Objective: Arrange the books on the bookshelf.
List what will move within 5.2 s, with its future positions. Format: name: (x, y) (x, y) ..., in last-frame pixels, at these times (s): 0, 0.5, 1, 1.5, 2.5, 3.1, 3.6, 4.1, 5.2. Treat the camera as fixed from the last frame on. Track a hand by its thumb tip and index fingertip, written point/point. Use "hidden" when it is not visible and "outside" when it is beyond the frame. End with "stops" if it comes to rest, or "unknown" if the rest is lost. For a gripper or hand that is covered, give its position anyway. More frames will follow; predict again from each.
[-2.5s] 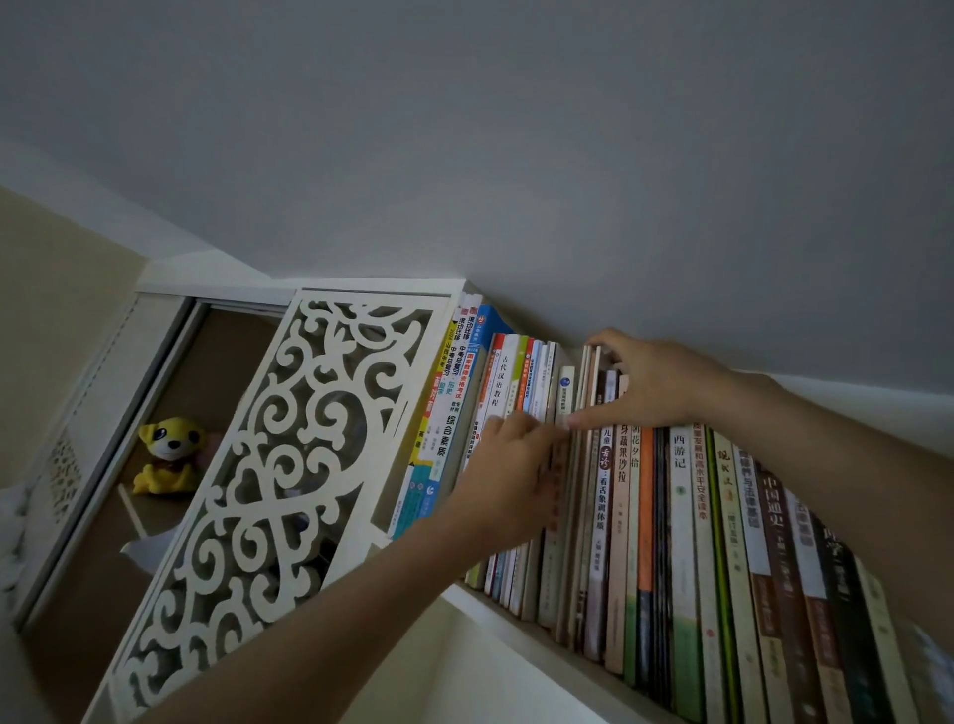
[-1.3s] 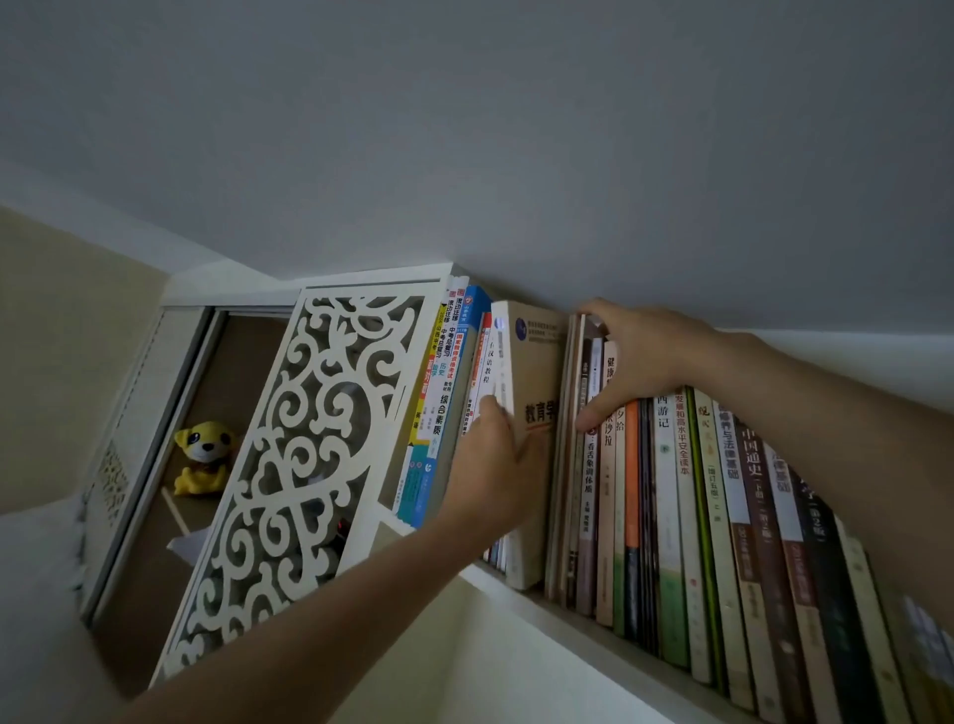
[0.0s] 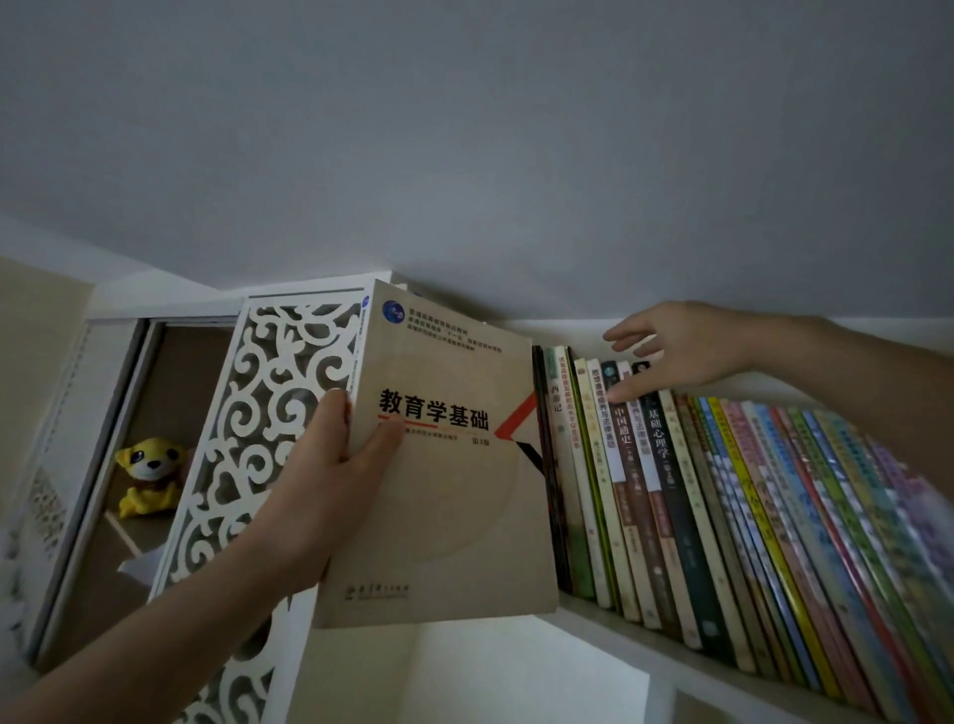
beige education textbook: (440, 463) (461, 472) (491, 481) (477, 466) (557, 455) (593, 463) (608, 482) (609, 484) (592, 479)
left hand: (398, 410)/(391, 415) (420, 425)/(416, 424) (448, 424)/(449, 413) (438, 408)/(432, 408) (538, 377)/(522, 375) (573, 416)/(564, 405) (616, 517)/(597, 412) (631, 518)/(592, 389) (825, 638)/(678, 429)
right hand: (604, 398)/(601, 334) (568, 412)/(563, 327) (591, 413)/(583, 368) (589, 409)/(598, 365) (623, 409)/(644, 364) (604, 413)/(618, 363) (639, 449)/(614, 365) (641, 454)/(610, 347) (843, 701)/(776, 445)

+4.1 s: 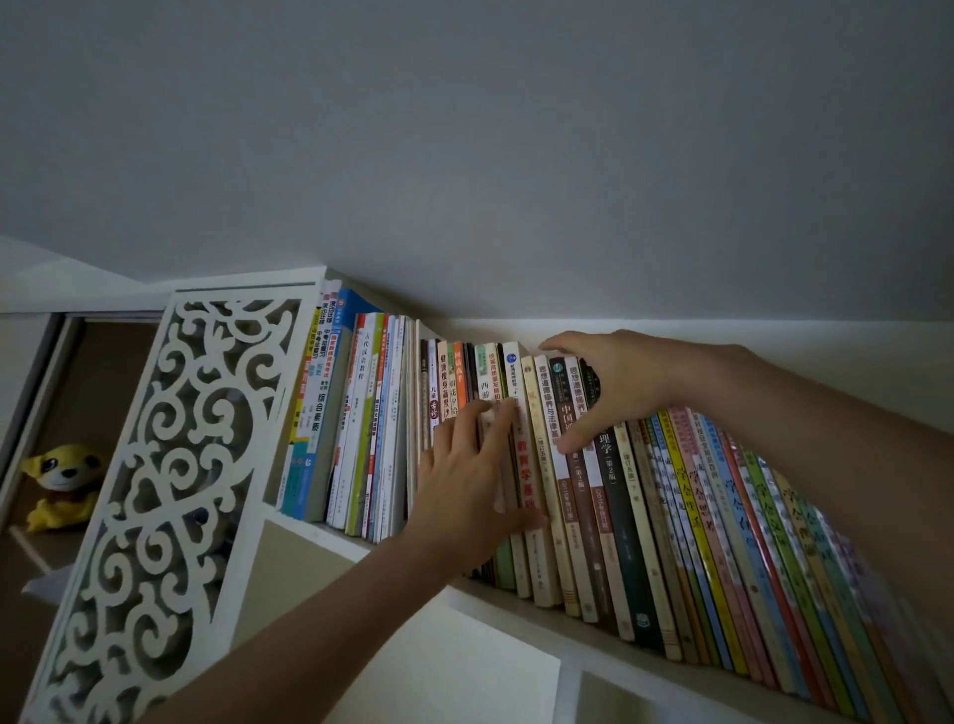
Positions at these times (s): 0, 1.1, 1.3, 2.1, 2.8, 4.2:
left hand: (551, 510)/(517, 386) (715, 613)/(593, 423) (706, 608)/(597, 422) (421, 521)/(391, 430) (431, 514)/(395, 406) (430, 513)/(421, 411)
right hand: (559, 447)/(537, 345) (728, 669)/(682, 437) (722, 669)/(688, 442) (458, 451)/(446, 349) (456, 451)/(449, 346) (431, 412)/(441, 354)

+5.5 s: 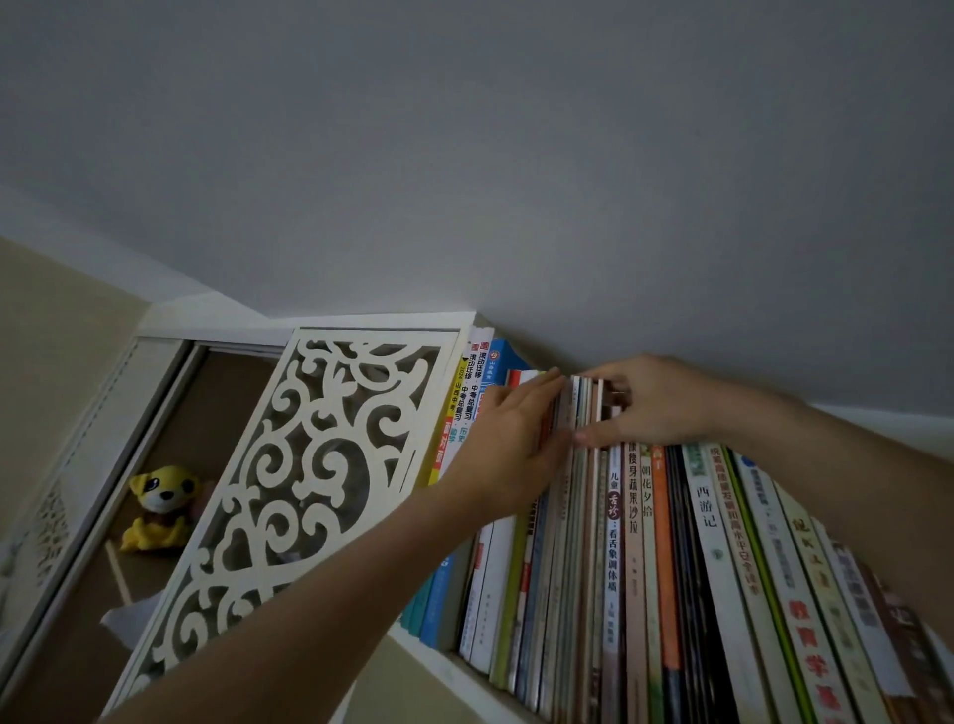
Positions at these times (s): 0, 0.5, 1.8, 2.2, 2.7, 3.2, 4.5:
thin white book with dark illustration: (546, 530) (552, 532) (536, 503) (482, 528) (485, 549) (466, 546) (579, 528)
left hand: (573, 425)/(567, 369) (577, 405)/(575, 367) (543, 488)/(525, 455) (457, 482)/(444, 448) (431, 496)/(418, 426) (423, 485)/(424, 430) (581, 485)/(557, 437)
right hand: (570, 441)/(564, 407) (573, 438)/(570, 401) (594, 475)/(609, 380) (592, 475)/(598, 409) (603, 462)/(599, 413) (608, 405)/(615, 421) (605, 413)/(613, 400)

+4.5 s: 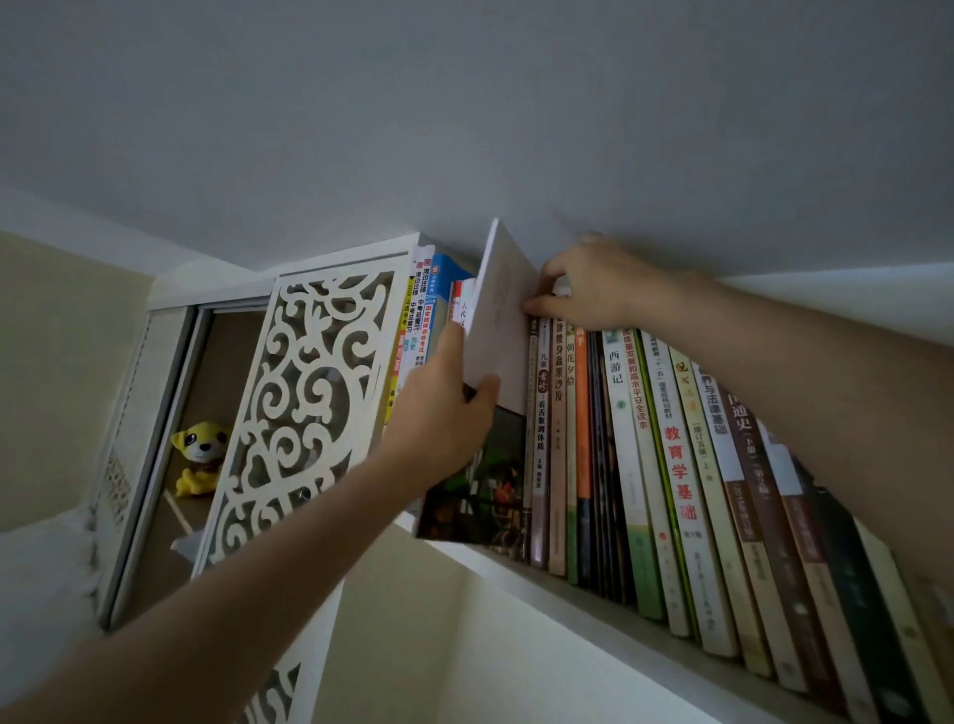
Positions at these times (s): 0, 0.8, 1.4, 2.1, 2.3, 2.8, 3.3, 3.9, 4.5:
thin white book with dark illustration: (489, 396) (515, 421) (514, 409) stops
left hand: (493, 364)/(473, 327) (514, 442)/(506, 373) (522, 431)/(507, 361) (503, 493)/(484, 387) (473, 502)/(455, 404) (436, 511)/(438, 456) (470, 497)/(454, 412) (624, 534)/(559, 401) (818, 637)/(671, 416)
right hand: (522, 304)/(536, 294) (519, 362)/(520, 298) (493, 317)/(500, 312) (494, 300)/(517, 324) (473, 357)/(490, 276) (465, 365)/(480, 273) (493, 363)/(510, 233) (613, 365)/(642, 260) outside

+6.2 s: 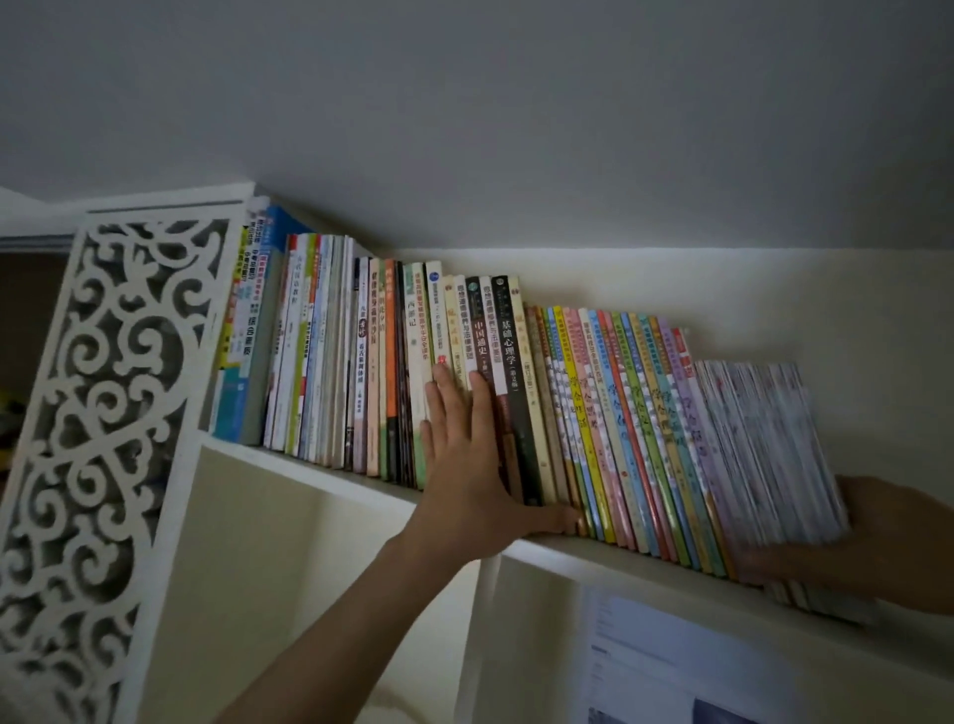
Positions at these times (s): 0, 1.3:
bunch of thin white magazines: (775, 470) (789, 485)
left hand: (583, 514)/(473, 363) (446, 482)/(444, 389)
right hand: (761, 595)/(748, 531) (764, 584)/(719, 462)

